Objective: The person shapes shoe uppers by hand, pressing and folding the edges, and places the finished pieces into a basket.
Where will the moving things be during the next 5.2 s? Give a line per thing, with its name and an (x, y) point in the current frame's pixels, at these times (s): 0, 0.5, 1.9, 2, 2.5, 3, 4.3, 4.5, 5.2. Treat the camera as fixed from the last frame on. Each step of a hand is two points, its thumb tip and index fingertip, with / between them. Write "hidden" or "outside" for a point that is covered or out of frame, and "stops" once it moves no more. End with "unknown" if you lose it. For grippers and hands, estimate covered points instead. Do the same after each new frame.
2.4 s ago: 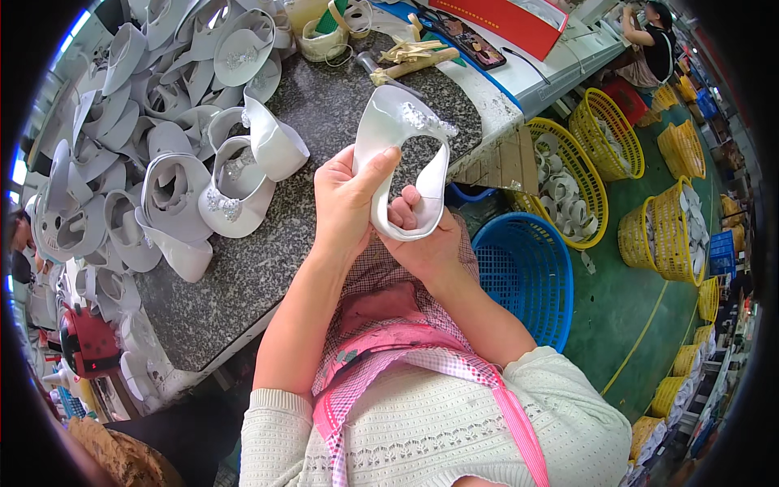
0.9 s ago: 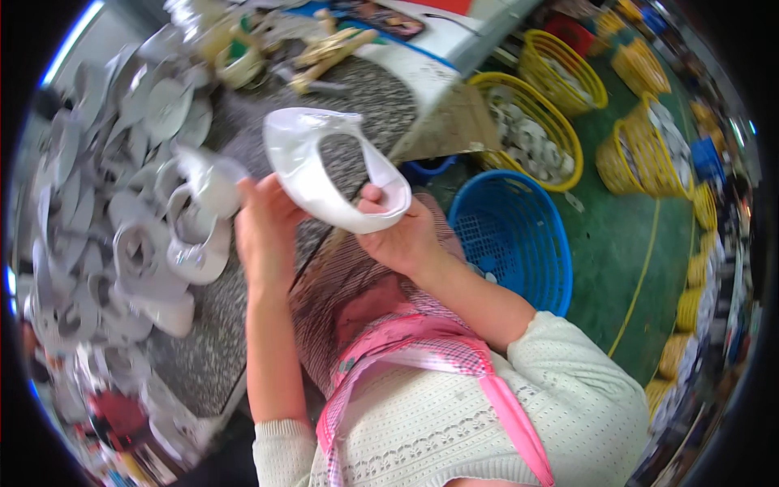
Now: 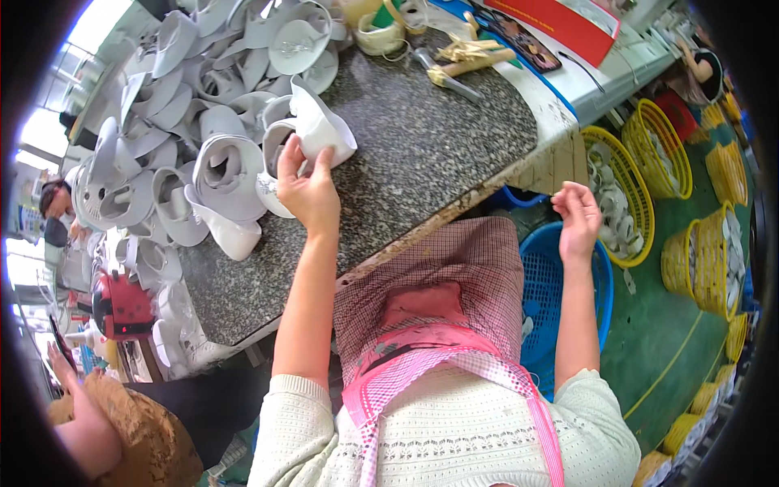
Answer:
white shoe upper with sparkly bow: (320, 128) (358, 124) (397, 177) (397, 184) (394, 188) (408, 186) (402, 196) (397, 190) (406, 201)
left hand: (326, 147)/(296, 135) (329, 189)/(309, 165) (335, 180)/(356, 157) (346, 175)/(361, 163) (357, 173)/(369, 169) (346, 168)/(366, 183) (313, 184)/(355, 191) (335, 193)/(361, 182) (338, 199)/(365, 195)
right hand: (570, 191)/(565, 183) (370, 126)/(362, 123) (437, 145)/(437, 172) (438, 157)/(429, 176) (440, 156)/(428, 177) (451, 174)/(441, 182) (439, 160)/(429, 177) (443, 156)/(434, 182) (455, 143)/(438, 162)

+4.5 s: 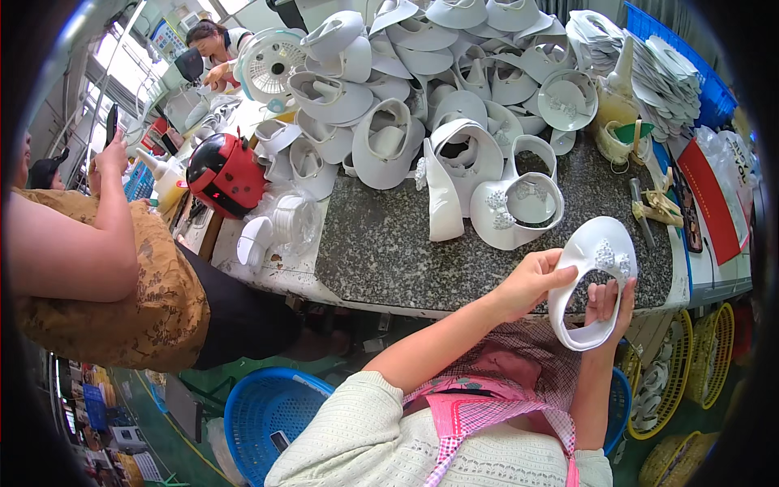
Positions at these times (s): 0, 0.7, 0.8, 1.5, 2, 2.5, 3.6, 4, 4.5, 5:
white shoe upper with sparkly bow: (593, 281) (591, 292) (596, 281) (592, 263) (597, 284) (566, 279) (571, 260) (569, 258) (570, 257) (577, 246)
left hand: (571, 257)/(581, 259) (566, 262)/(580, 271) (564, 274)/(579, 267) (553, 240)/(569, 237) (551, 238)/(577, 247) (551, 195)/(549, 199) (543, 289)/(560, 282) (547, 285)/(557, 279) (553, 291)/(555, 285) (558, 279)/(560, 271)
right hand: (633, 280)/(618, 293) (639, 275)/(626, 281) (638, 270)/(627, 279) (627, 289)/(614, 262) (629, 312)/(615, 287) (573, 331)/(568, 309) (581, 305)/(581, 292) (570, 315)/(572, 303) (571, 313)/(572, 303) (576, 293)/(580, 292)

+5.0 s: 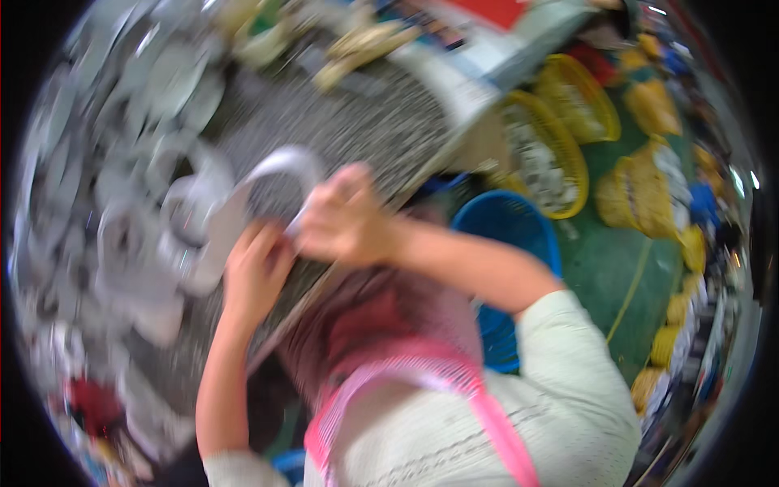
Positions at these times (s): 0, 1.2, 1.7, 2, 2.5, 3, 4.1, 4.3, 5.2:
white shoe upper with sparkly bow: (265, 207) (266, 208) (275, 196) (274, 206) (275, 205) (274, 201) (287, 210) (287, 211) (289, 217)
left hand: (284, 251)/(278, 242) (296, 249)/(286, 233) (288, 219)/(284, 217) (281, 211)/(276, 212) (277, 233)/(275, 223) (286, 240)/(286, 222) (286, 263)/(291, 233) (295, 280)/(295, 233) (285, 235)/(272, 227)
right hand: (309, 248)/(310, 244) (305, 255)/(306, 244) (319, 228)/(316, 221) (321, 236)/(315, 230) (317, 236)/(303, 232) (320, 234)/(305, 229) (331, 258)/(312, 228) (325, 260)/(316, 232) (306, 242)/(316, 217)

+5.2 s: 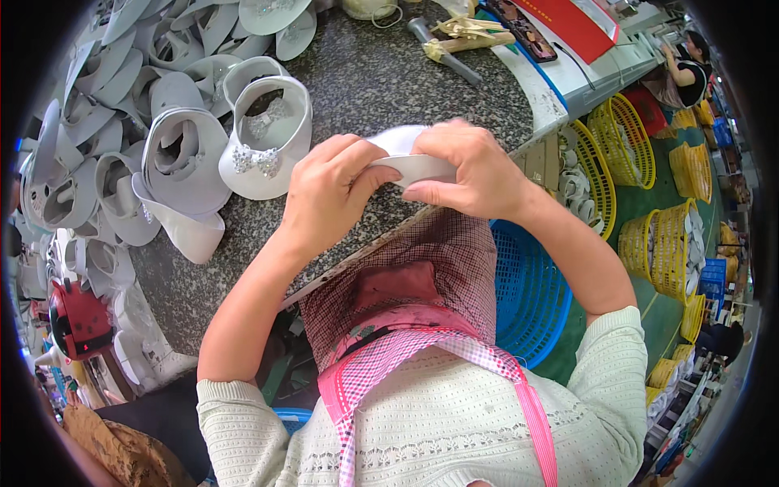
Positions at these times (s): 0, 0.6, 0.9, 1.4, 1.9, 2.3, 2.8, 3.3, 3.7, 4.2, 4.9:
white shoe upper with sparkly bow: (399, 156) (406, 226) (414, 235) (408, 235) (413, 189) (440, 156) (452, 157) (645, 187) hidden hidden hidden
white shoe upper with sparkly bow: (265, 136) (265, 136) (265, 136) (265, 136) (265, 136) (265, 136) (265, 136) (279, 120) (450, 180) (414, 210) (389, 191)
left hand: (388, 172)/(378, 160) (423, 184)/(398, 205) (410, 187)/(385, 207) (399, 178)/(379, 203) (355, 135)/(365, 130) (381, 68)/(390, 70) (416, 74)/(421, 76) (290, 148)/(275, 128) (415, 228)/(427, 218) (359, 157)/(354, 151) (336, 150)/(337, 127)
right hand: (411, 185)/(425, 165) (430, 202)/(436, 219) (434, 204)/(432, 221) (448, 197)/(428, 219) (509, 191)/(468, 206) (502, 208)/(484, 192) (524, 231)/(499, 225) (637, 224)/(634, 224) (567, 210)/(508, 181) (486, 213)/(447, 187) (451, 220)/(440, 199)

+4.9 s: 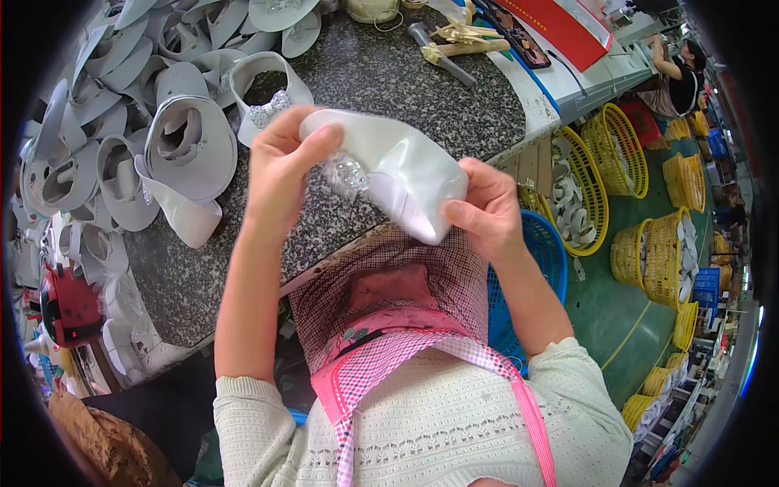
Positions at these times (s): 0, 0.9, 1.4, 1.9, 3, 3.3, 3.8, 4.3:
white shoe upper with sparkly bow: (387, 173) (338, 162) (332, 154) (333, 150) (336, 149) (338, 149) (340, 152) (345, 149)
left hand: (338, 135)/(339, 116) (338, 217)/(345, 199) (336, 196)/(333, 187) (337, 194)/(345, 181) (349, 180)/(351, 175) (346, 166)/(346, 161) (344, 168)/(345, 163) (373, 177)/(372, 169)
right hand: (445, 206)/(435, 187) (388, 209)/(376, 200) (374, 206)/(376, 204) (367, 203)/(366, 200) (374, 195)/(375, 191) (376, 200)/(376, 191) (383, 202)/(382, 196) (401, 184)/(397, 175)

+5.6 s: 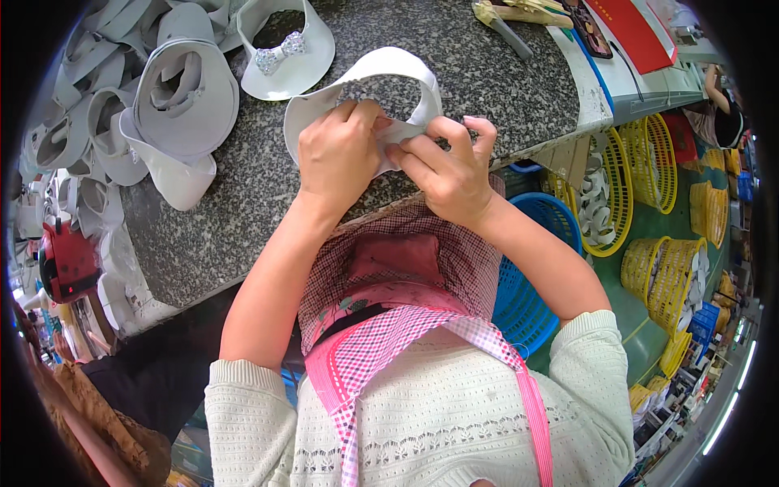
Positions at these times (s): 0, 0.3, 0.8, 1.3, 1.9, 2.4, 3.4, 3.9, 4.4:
white shoe upper with sparkly bow: (363, 110) (365, 114) (363, 113) (366, 111) (373, 111) (388, 134) (382, 126) (392, 137) (391, 133)
left hand: (374, 123)/(377, 117) (365, 154)/(362, 137) (350, 135)/(351, 126) (361, 158)/(368, 145) (369, 188)/(376, 172) (348, 184)/(368, 164) (356, 227)/(389, 171) (367, 245)/(379, 179) (358, 232)/(364, 177)
right hand: (411, 166)/(403, 153) (410, 165)/(403, 147) (398, 171)/(388, 157) (404, 178)/(390, 158) (399, 177)/(391, 157) (423, 190)/(422, 159) (418, 199)/(407, 152) (450, 193)/(440, 163) (443, 188)/(436, 157)

